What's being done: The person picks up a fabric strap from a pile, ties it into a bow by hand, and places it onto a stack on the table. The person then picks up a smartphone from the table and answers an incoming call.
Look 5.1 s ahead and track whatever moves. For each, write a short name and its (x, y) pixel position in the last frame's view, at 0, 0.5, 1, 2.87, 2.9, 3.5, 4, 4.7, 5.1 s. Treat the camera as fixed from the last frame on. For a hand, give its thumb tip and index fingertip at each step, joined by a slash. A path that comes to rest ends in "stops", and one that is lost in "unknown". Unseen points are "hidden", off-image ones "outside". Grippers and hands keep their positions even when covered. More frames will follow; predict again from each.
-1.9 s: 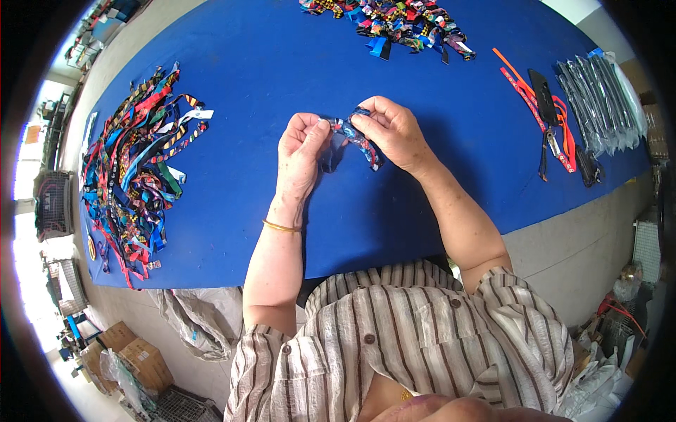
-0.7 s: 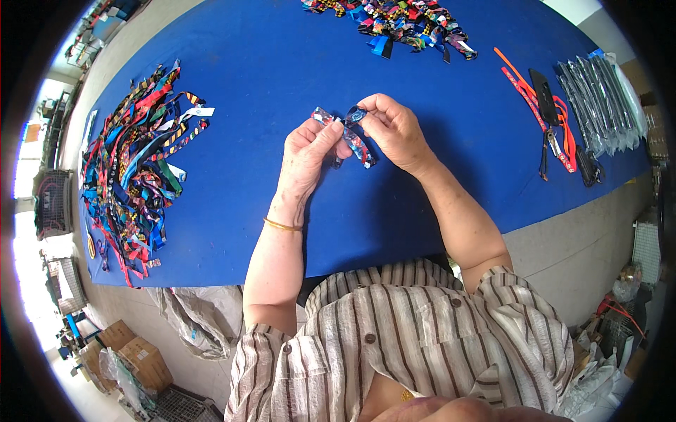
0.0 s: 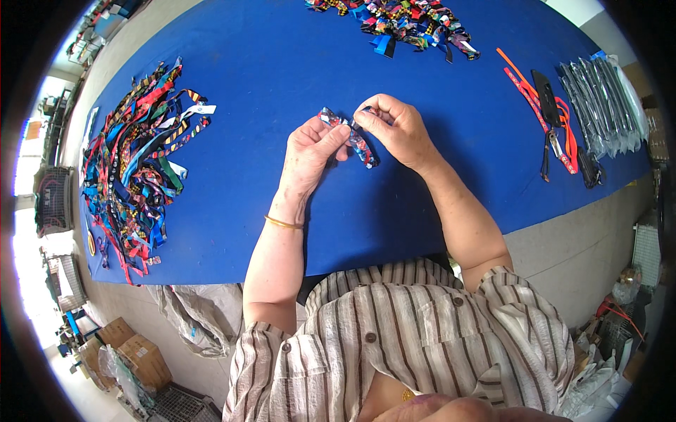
floral fabric strap: (351, 130) (354, 126) (351, 122) (359, 141) (357, 138) (349, 132) (337, 135) (350, 139) (355, 141)
left hand: (345, 128)/(343, 129) (332, 119)/(325, 114) (338, 122)/(344, 117) (361, 141)/(362, 146) (358, 137)/(358, 143) (337, 124)/(339, 120) (312, 122)/(309, 118) (343, 140)/(346, 133) (346, 149)/(350, 142)
right hand: (359, 119)/(358, 117) (362, 111)/(364, 115) (367, 106)/(361, 110) (353, 119)/(354, 119) (353, 117)/(354, 116) (353, 144)/(363, 124) (363, 129)/(368, 122) (359, 129)/(375, 126) (363, 124)/(375, 123)

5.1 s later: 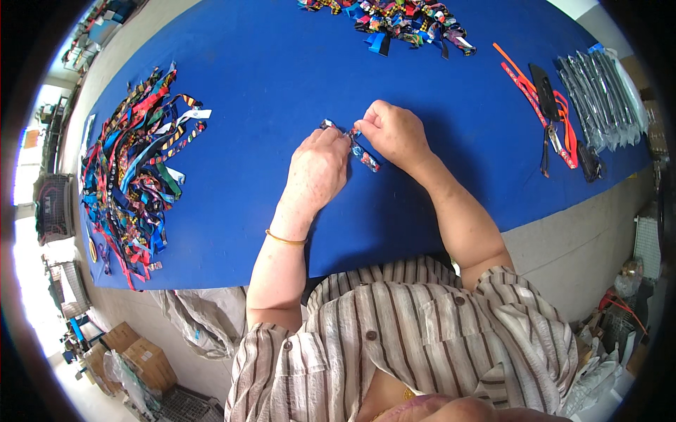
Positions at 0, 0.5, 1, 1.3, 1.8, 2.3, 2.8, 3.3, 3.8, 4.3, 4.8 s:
left hand: (343, 149)/(347, 142) (350, 151)/(348, 144) (357, 158)/(349, 143) (356, 159)/(348, 142) (355, 158)/(350, 143) (355, 157)/(351, 142) (322, 129)/(326, 121) (347, 140)/(349, 137) (350, 150)/(349, 146) (354, 154)/(354, 147) (349, 149)/(347, 144)
right hand: (359, 124)/(372, 123) (366, 169)/(375, 164) (367, 136)/(371, 138) (365, 125)/(379, 123) (363, 126)/(375, 127) (361, 116)/(377, 115) (358, 132)/(374, 114) (359, 111)/(374, 104) (366, 108)/(373, 109) (365, 114)/(372, 114) (360, 114)/(365, 114)

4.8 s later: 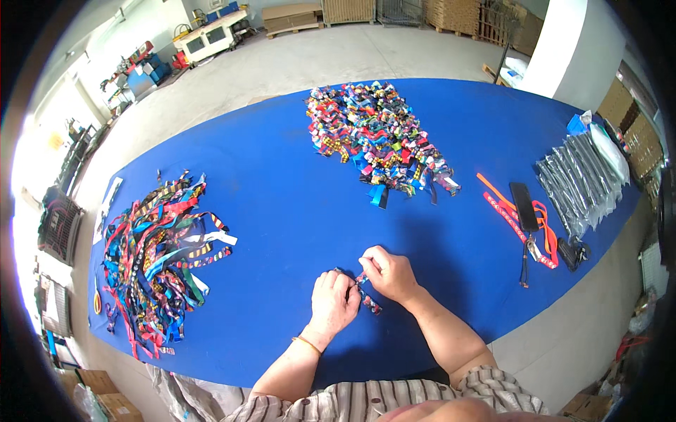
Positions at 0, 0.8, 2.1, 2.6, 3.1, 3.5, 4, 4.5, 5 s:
left hand: (353, 288)/(351, 284) (359, 270)/(356, 267) (319, 247)/(320, 249) (312, 250)/(313, 252) (334, 264)/(333, 262) (353, 275)/(353, 273) stops
right hand: (363, 260)/(367, 259) (364, 245)/(371, 244) (382, 233)/(381, 237) (369, 249)/(377, 241) (354, 275)/(357, 242) (359, 273)/(359, 242) (367, 262)/(366, 248) stops

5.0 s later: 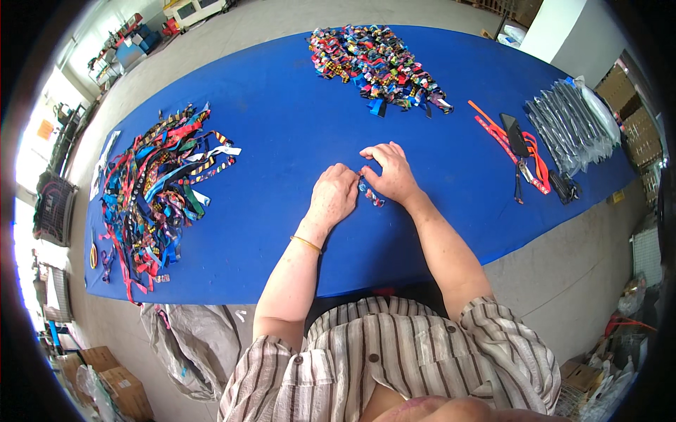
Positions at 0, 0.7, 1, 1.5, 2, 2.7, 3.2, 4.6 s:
floral fabric strap: (361, 184) (362, 184) (361, 185) (353, 180) (354, 176) (356, 176) (360, 158) (375, 163)
right hand: (366, 170)/(364, 155) (365, 169)/(364, 155) (366, 169)/(364, 155) (364, 166)/(366, 156) (364, 175)/(361, 169) (362, 175)/(362, 169) (369, 158)/(368, 156) (382, 160)/(384, 157)

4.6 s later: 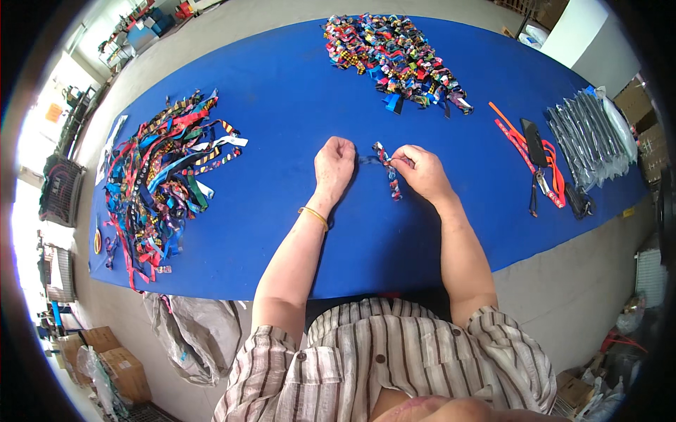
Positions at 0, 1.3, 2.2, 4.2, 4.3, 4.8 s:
floral fabric strap: (387, 162) (344, 75) (362, 75) hidden hidden hidden
black smartphone: (533, 142) (533, 142) (533, 142) (530, 140) (532, 140) (498, 116)
red printed strap: (528, 159) (528, 159) (528, 159) (528, 159) (528, 159) (544, 182)
left hand: (349, 145)/(348, 147) (358, 150)/(355, 149) (357, 152)/(355, 151) (337, 145)/(335, 150) (339, 142)/(337, 149) (388, 143)/(390, 138)
right hand: (395, 161)/(396, 158) (350, 71)/(351, 67) (363, 68)/(364, 65) (521, 153)/(545, 149) (524, 152)/(547, 149) (489, 147)/(526, 126)

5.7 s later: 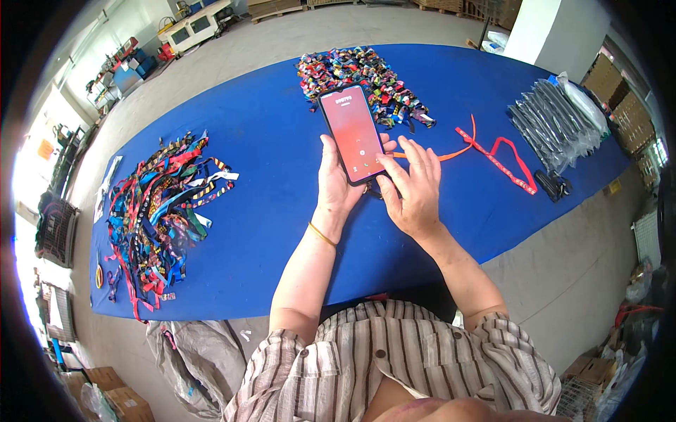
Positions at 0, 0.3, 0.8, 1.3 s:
black smartphone: (354, 135) (360, 137) (352, 136) (376, 113)
left hand: (319, 134)/(368, 122) (326, 137)/(373, 130) (317, 138)/(368, 127) (253, 198)/(303, 117)
right hand: (382, 177)/(383, 156) (383, 175)/(373, 155) (403, 205)/(398, 203) (437, 199)/(435, 194)

